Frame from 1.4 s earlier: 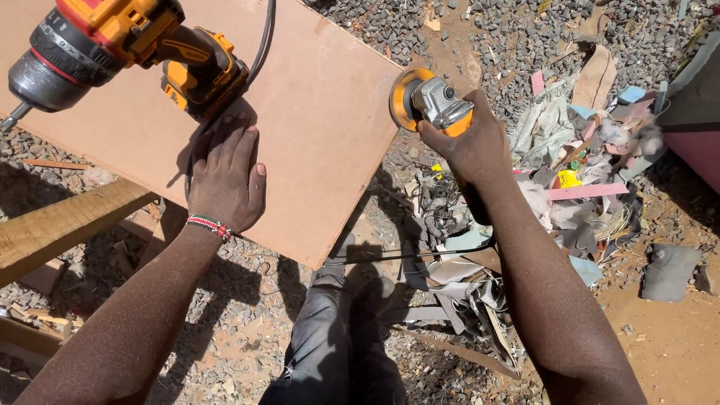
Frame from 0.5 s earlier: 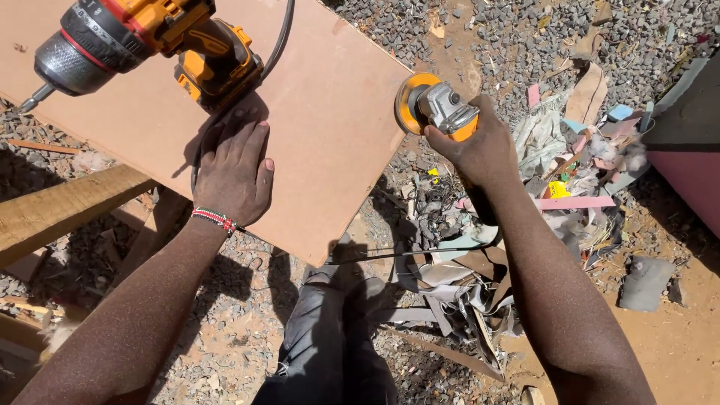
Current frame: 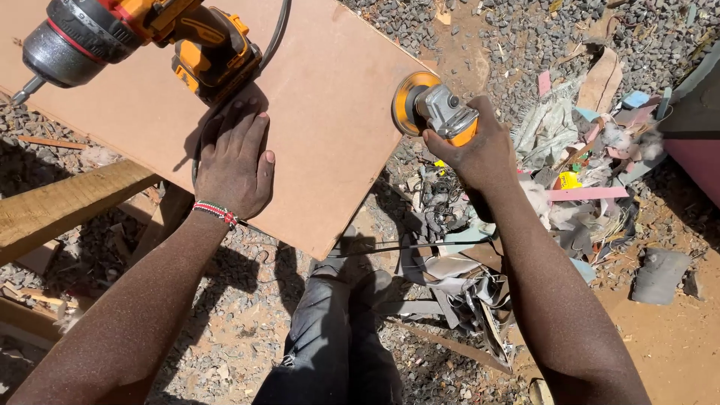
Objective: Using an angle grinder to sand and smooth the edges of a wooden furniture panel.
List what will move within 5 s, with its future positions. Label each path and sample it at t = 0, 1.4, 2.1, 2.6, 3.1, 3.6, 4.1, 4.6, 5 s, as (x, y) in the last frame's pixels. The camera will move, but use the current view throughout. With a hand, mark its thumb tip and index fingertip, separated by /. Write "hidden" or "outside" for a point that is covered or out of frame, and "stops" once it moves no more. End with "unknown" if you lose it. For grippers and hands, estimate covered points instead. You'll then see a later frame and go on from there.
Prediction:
orange angle grinder: (451, 118) (434, 164) (389, 233) (379, 240) (362, 263) (373, 248) (421, 181) (360, 267) (416, 181)
right hand: (423, 140)/(461, 116) (416, 194)/(454, 164) (374, 265)/(401, 225) (369, 269)/(392, 235) (359, 291)/(377, 253) (360, 281)/(384, 246) (402, 212)/(431, 186) (354, 295)/(370, 255) (399, 211)/(426, 183)

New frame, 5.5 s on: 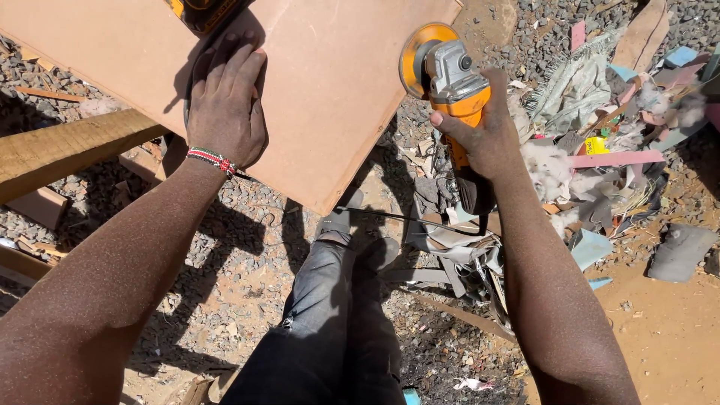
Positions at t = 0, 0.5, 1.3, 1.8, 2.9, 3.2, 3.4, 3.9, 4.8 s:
orange angle grinder: (458, 88) (348, 240) (385, 173) (333, 269) (450, 91) (409, 147) (366, 201) (334, 263) (348, 228)
left hand: (256, 105)/(260, 53) (254, 104)/(259, 54) (253, 102)/(259, 54) (252, 102)/(257, 55) (248, 108)/(254, 55) (247, 108)/(254, 55) (244, 106)/(253, 54) (236, 102)/(249, 56) (236, 107)/(249, 58)
right hand: (435, 116)/(472, 89) (343, 266)/(358, 223) (372, 205)/(398, 163) (336, 302)/(345, 260) (468, 67)/(435, 87) (402, 149)/(420, 143) (350, 213)/(372, 202) (316, 280)/(340, 259) (340, 239)/(344, 224)

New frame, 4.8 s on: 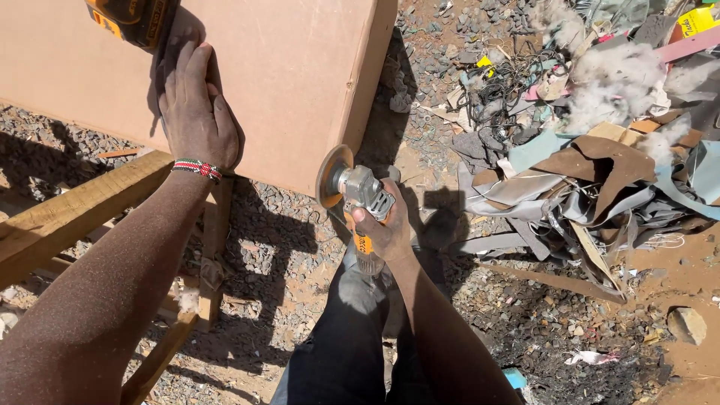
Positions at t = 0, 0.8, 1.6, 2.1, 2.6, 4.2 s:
orange angle grinder: (364, 200) (363, 214) (373, 171) (416, 49) (412, 65) (379, 155)
right hand: (355, 214)/(363, 197) (355, 230)/(358, 205) (374, 173)/(358, 160) (420, 32)/(393, 57) (417, 48)/(393, 76) (362, 175)/(397, 149)

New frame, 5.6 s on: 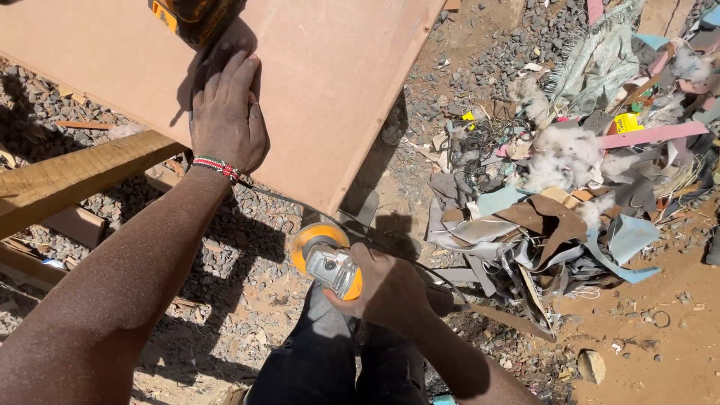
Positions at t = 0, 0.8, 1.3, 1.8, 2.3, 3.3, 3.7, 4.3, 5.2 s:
orange angle grinder: (335, 270) (437, 90) (445, 66) (334, 255) (405, 126) (343, 278) (369, 240) (392, 212) (435, 149)
right hand: (327, 291)/(351, 262) (410, 115)/(460, 86) (415, 91)/(464, 60) (331, 283)/(354, 245) (387, 152)/(429, 125) (336, 299)/(347, 269) (354, 262)/(374, 229) (370, 229)/(402, 211) (408, 163)/(444, 151)

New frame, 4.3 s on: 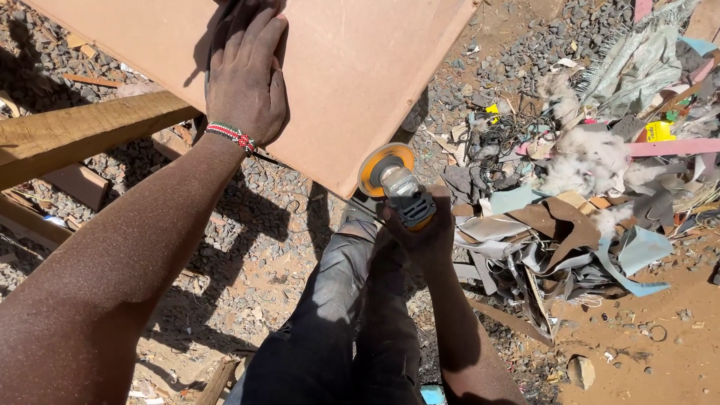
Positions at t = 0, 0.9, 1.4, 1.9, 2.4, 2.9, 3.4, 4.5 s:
orange angle grinder: (409, 201) (465, 138) (419, 170) outside (363, 220) (500, 36) (420, 133) (412, 170)
right hand: (385, 217)/(420, 202) (435, 151)/(474, 141) (395, 189)/(424, 179) (501, 8)/outside (352, 243)/(382, 201) (465, 61)/(522, 37) (399, 157)/(448, 131) (396, 192)/(430, 168)

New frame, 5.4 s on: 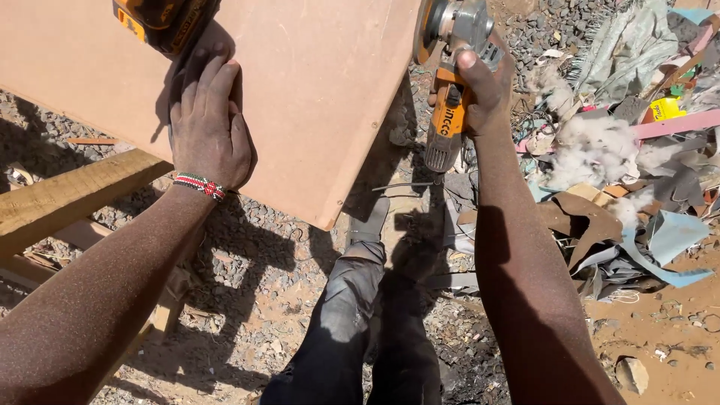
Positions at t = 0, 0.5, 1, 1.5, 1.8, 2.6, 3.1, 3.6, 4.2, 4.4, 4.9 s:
orange angle grinder: (457, 62) (373, 225) (397, 171) (448, 52) (439, 79) (477, 37) (335, 282) (381, 207) (360, 259) (381, 214) (390, 215)
left hand: (238, 124)/(235, 63) (229, 112)/(234, 62) (229, 117)/(229, 63) (227, 117)/(229, 63) (229, 115)/(230, 63) (230, 121)/(227, 65) stops
right hand: (461, 57)/(494, 33) (364, 243)/(369, 214) (394, 177)/(399, 157) (451, 46)/(468, 22) (436, 81)/(453, 51) (435, 77)/(457, 65) (325, 301)/(347, 270) (364, 232)/(377, 206) (347, 279)/(365, 244) (363, 236)/(382, 208) (368, 234)/(401, 215)

